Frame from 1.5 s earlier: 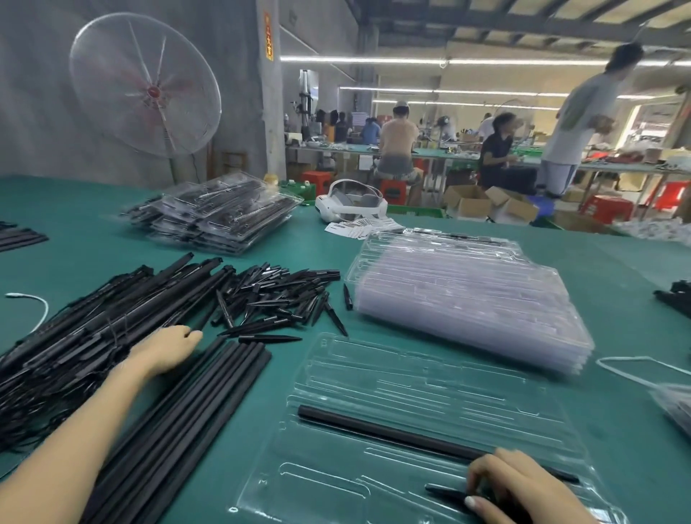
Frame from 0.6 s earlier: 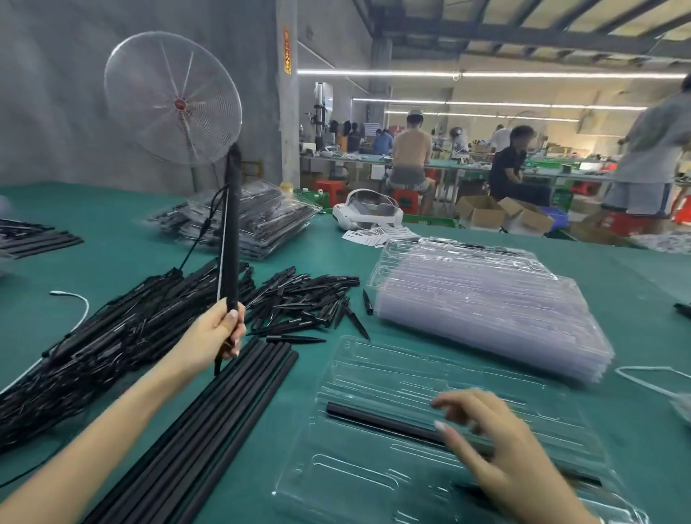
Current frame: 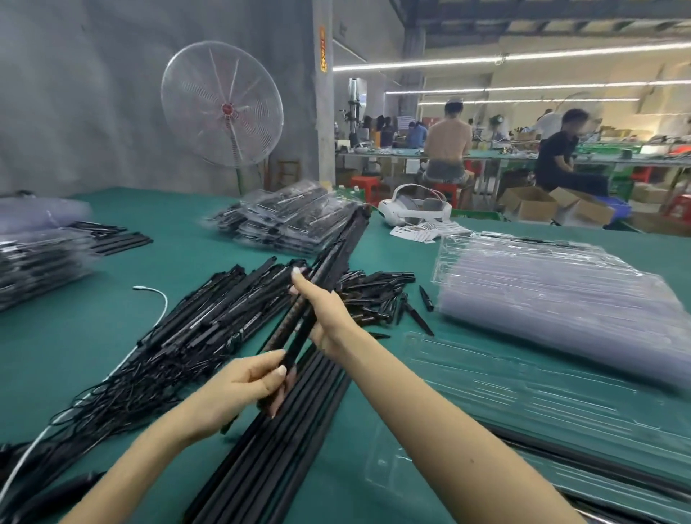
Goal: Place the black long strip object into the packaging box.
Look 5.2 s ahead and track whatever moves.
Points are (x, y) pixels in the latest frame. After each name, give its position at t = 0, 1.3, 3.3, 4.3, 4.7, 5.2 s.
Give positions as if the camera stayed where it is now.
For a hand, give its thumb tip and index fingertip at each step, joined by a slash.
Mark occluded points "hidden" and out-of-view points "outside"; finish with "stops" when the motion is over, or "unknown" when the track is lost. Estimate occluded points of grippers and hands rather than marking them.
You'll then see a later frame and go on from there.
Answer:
black folding LED strip lamp with cable: (308, 303) (318, 344) (613, 245) (340, 357) (330, 356) (330, 356)
left hand: (289, 368)/(290, 389) (190, 364)/(203, 337) (89, 422)/(127, 390) (45, 437)/(78, 420) (74, 470)/(102, 442) (26, 459)/(12, 421)
right hand: (284, 271)/(292, 283) (319, 269)/(311, 293) (646, 162)/(642, 179) (237, 374)/(246, 349) (137, 452)/(141, 434) (163, 412)/(135, 403)

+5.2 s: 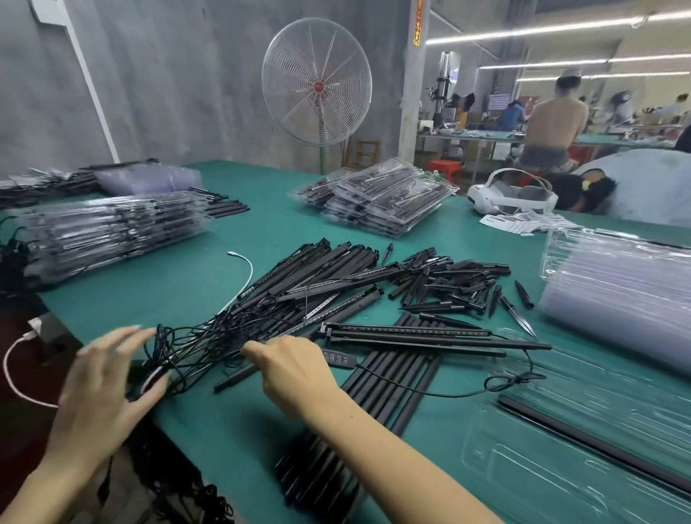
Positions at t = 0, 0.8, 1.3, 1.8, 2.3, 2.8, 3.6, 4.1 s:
black folding LED strip lamp with cable: (340, 283) (340, 283) (340, 283) (340, 283) (340, 283) (340, 283) (313, 295) (219, 183)
left hand: (170, 376)/(160, 343) (195, 423)/(155, 355) (169, 389)/(164, 362) (139, 339)/(152, 327) (181, 427)/(200, 384) (215, 382)/(218, 384) (208, 358)/(206, 311) (224, 233)/(230, 251)
right hand: (272, 361)/(249, 348) (227, 379)/(223, 379) (230, 374)/(218, 370) (232, 358)/(207, 343) (242, 374)/(234, 366) (271, 300)/(246, 321) (266, 321)/(245, 311) (330, 287)/(315, 300)

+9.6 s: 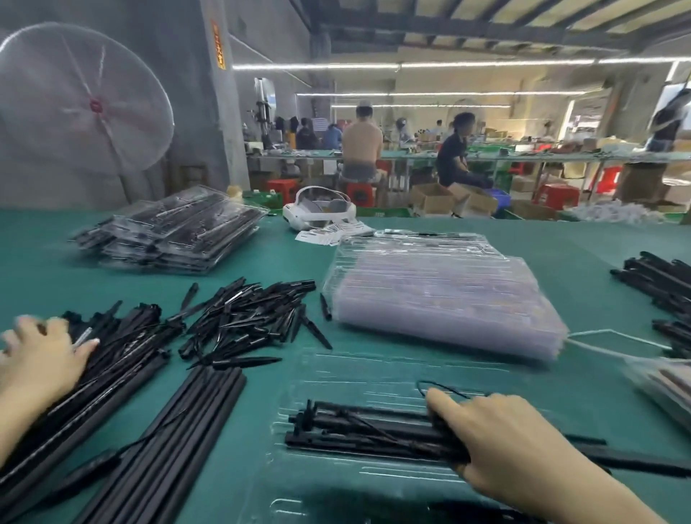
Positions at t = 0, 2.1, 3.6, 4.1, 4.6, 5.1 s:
black folding LED strip lamp with cable: (70, 351) (87, 398) stops
black folding LED strip lamp with cable: (443, 438) (440, 478) (434, 484) (424, 487) (420, 492) (430, 494)
left hand: (91, 342)/(54, 339) (310, 480)/(362, 428) (352, 475)/(366, 456) (346, 479)/(371, 461) (325, 475)/(349, 444) (316, 455)/(357, 446)
right hand: (441, 449)/(417, 399) (622, 399)/(627, 404) outside/(514, 513) outside/(488, 517) (529, 494)/(530, 488) (551, 476)/(548, 472)

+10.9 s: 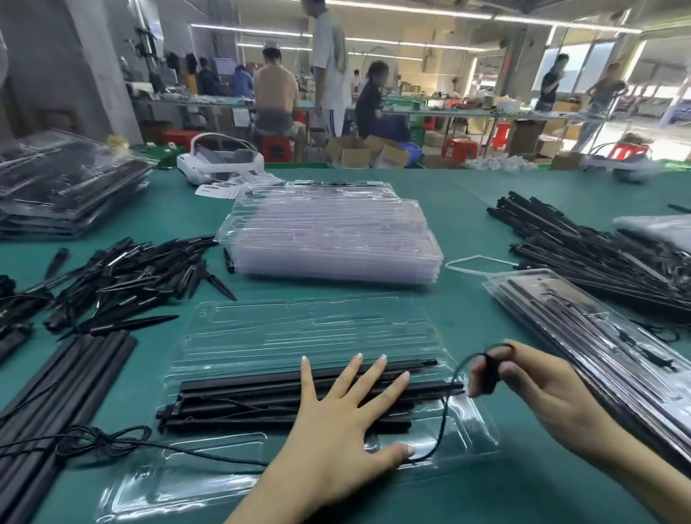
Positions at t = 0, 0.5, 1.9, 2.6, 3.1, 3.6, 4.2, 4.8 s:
left hand: (414, 446)/(416, 376) (410, 442)/(416, 377) (415, 441)/(444, 414) (377, 405)/(414, 366) (402, 444)/(401, 436) (414, 462)/(403, 453) (416, 455)/(419, 449) (412, 466)/(423, 441)
right hand: (490, 361)/(467, 368) (430, 399)/(419, 365) (469, 403)/(464, 402) (410, 422)/(414, 423) (413, 451)/(412, 425) (468, 461)/(453, 430) (478, 441)/(461, 421) (475, 437)/(457, 417)

